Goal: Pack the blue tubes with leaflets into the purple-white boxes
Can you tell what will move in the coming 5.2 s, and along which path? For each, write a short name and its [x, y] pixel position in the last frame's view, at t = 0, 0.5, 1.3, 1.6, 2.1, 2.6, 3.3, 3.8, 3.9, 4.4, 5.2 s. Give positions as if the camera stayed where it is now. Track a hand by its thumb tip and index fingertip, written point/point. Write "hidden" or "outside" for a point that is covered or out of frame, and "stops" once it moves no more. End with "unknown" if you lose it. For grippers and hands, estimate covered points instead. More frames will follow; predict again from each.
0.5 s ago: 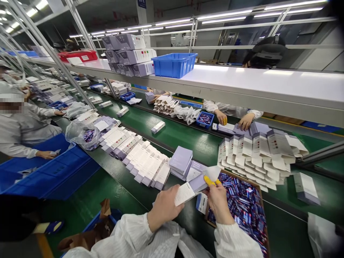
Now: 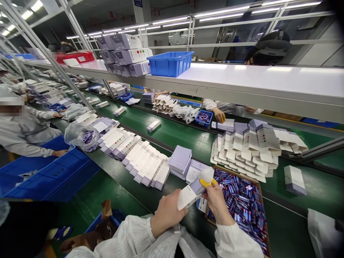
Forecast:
purple-white box: [185, 198] [184, 198] [157, 204] [160, 203] [158, 204] [159, 194] [181, 172] [243, 147] [241, 146] [199, 139] [199, 139]
leaflet bundle with white pouch: [202, 181] [198, 185] [186, 187] hidden hidden hidden hidden hidden hidden hidden hidden
purple booklet: hidden hidden hidden hidden hidden hidden [181, 156] [181, 156] [182, 155] [181, 158] [175, 184]
white and purple leaflet: hidden hidden hidden hidden hidden hidden hidden [201, 168] [201, 168] [201, 168] [188, 176]
right hand: [200, 182]/[204, 177] [195, 188]/[195, 182] [187, 192]/[185, 186] [187, 186]/[186, 188] [187, 188]/[185, 184] [180, 194]/[179, 186] [184, 197]/[182, 183] [245, 159]/[249, 160] [245, 157]/[248, 159] [197, 183]/[196, 174] [196, 192]/[188, 183]

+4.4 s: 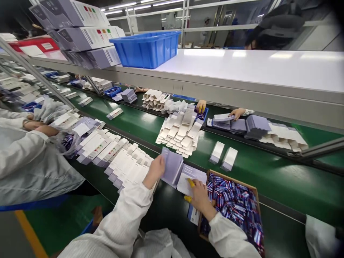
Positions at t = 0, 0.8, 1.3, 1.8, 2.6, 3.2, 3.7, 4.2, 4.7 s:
purple booklet: [171, 166] [163, 198] [162, 197] [161, 204] [174, 212] [172, 201] [175, 206] [177, 224] [179, 228]
white and purple leaflet: [191, 181] [175, 196] [160, 198] [160, 206] [177, 218] [175, 205] [178, 209] [180, 235] [182, 240]
small barcode card: hidden [180, 232] [180, 232] [191, 218] [162, 225] [163, 209] [167, 214] [164, 234] [169, 233]
blue tubes: hidden hidden hidden hidden hidden [223, 197] [215, 192] [182, 206] [182, 210]
left hand: [165, 156]/[166, 162] [148, 188]/[162, 188] [151, 191]/[155, 186] [151, 195]/[156, 189] [169, 203]/[176, 198] [166, 195]/[170, 187] [172, 198]/[175, 194] [178, 210]/[181, 213] [183, 219]/[186, 214]
right hand: [189, 194]/[188, 183] [184, 216]/[175, 206] [195, 216]/[193, 211] [197, 223]/[191, 220] [174, 218]/[165, 213] [225, 199]/[227, 194] [216, 195]/[214, 187] [187, 207]/[186, 202] [191, 206]/[185, 204]

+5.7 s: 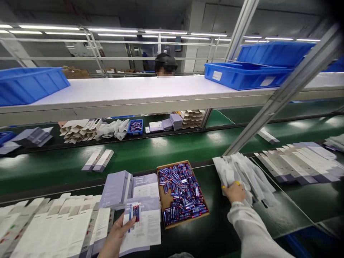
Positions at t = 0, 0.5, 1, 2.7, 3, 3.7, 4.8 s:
purple booklet: [139, 229] [133, 235] [121, 251] [109, 256] [108, 256] [112, 222] [107, 209]
white and purple leaflet: [144, 224] [138, 229] [126, 243] [111, 256] outside hidden hidden
small barcode card: [132, 215] [126, 221] [114, 233] hidden hidden hidden hidden
blue tubes: [137, 213] [130, 219] [118, 231] hidden hidden hidden hidden
long white pouch: [226, 176] [212, 178] [191, 180] [110, 225] [107, 219] [115, 203] [124, 184]
left hand: [136, 213]/[137, 209] [129, 224]/[133, 217] [119, 233]/[125, 226] [109, 234]/[123, 234] unknown

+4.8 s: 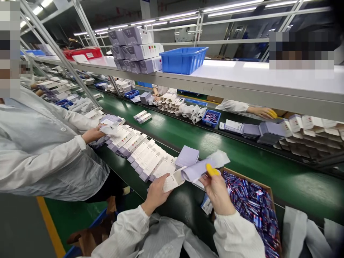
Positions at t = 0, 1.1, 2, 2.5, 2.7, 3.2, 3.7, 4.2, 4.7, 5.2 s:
purple booklet: [196, 171] [190, 179] hidden hidden hidden hidden hidden hidden hidden hidden
long white pouch: [214, 162] [197, 172] hidden hidden hidden hidden hidden hidden hidden hidden
purple-white box: [173, 181] [177, 185] [162, 210] [142, 207] [144, 208] [159, 197] [163, 196] [162, 191] [178, 148] [217, 137]
left hand: [171, 188]/[169, 174] [181, 197]/[179, 180] [191, 201]/[185, 183] [188, 202]/[181, 179] [185, 200]/[180, 187] [188, 201]/[181, 189] [188, 204]/[183, 183] [187, 202]/[182, 182] [185, 165]/[178, 156] [200, 158]/[195, 155]
right hand: [207, 168]/[210, 166] [193, 181]/[194, 176] [187, 195]/[181, 194] [187, 186]/[184, 187] [182, 190]/[180, 194] [182, 191]/[181, 186] [179, 194]/[178, 187] [180, 199]/[176, 185] [198, 181]/[201, 175] [224, 148]/[226, 148]

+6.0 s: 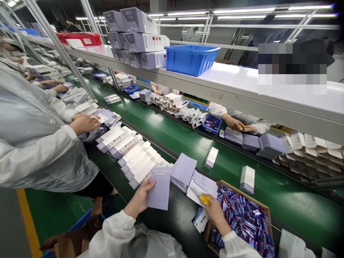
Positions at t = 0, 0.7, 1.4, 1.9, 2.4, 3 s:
purple booklet: [159, 188] [175, 199] [172, 202] [182, 216] [190, 219] [180, 199]
white and purple leaflet: [202, 189] [176, 199] [174, 201] [185, 219] [199, 225] [187, 201]
small barcode card: [201, 220] [201, 219] [202, 217] [198, 206] [187, 200] [174, 186]
left hand: [156, 180]/[159, 175] [170, 187]/[173, 182] [168, 188]/[172, 185] [182, 199]/[184, 200] [189, 204]/[189, 205] [176, 186]/[177, 181]
right hand: [208, 202]/[202, 197] [191, 221]/[187, 211] [200, 227]/[196, 227] [208, 220]/[206, 216] [185, 216]/[180, 211] [225, 215]/[220, 207]

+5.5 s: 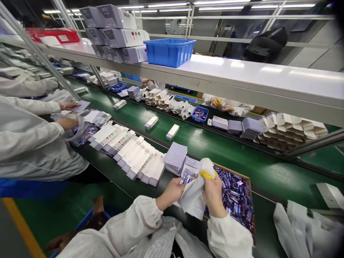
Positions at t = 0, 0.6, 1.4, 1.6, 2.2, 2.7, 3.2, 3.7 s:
purple booklet: [185, 190] [169, 194] [169, 193] [170, 195] [171, 190] [182, 175] [180, 173] [180, 163]
white and purple leaflet: [189, 188] [171, 192] hidden hidden hidden hidden hidden hidden
blue tubes: [188, 180] [173, 187] hidden hidden hidden hidden hidden hidden
long white pouch: [197, 188] [180, 195] [172, 176] [171, 172] [172, 164] [193, 157] [194, 156] [195, 147]
purple-white box: hidden hidden hidden hidden hidden [137, 163] [137, 163] [149, 173]
left hand: [191, 183]/[192, 186] [176, 178]/[180, 189] unknown
right hand: [202, 173]/[205, 167] [194, 179]/[192, 172] [187, 176]/[180, 172] [175, 182]/[173, 179] [168, 184]/[174, 186] [185, 175]/[190, 172] [184, 176]/[190, 170] [189, 160]/[192, 157]

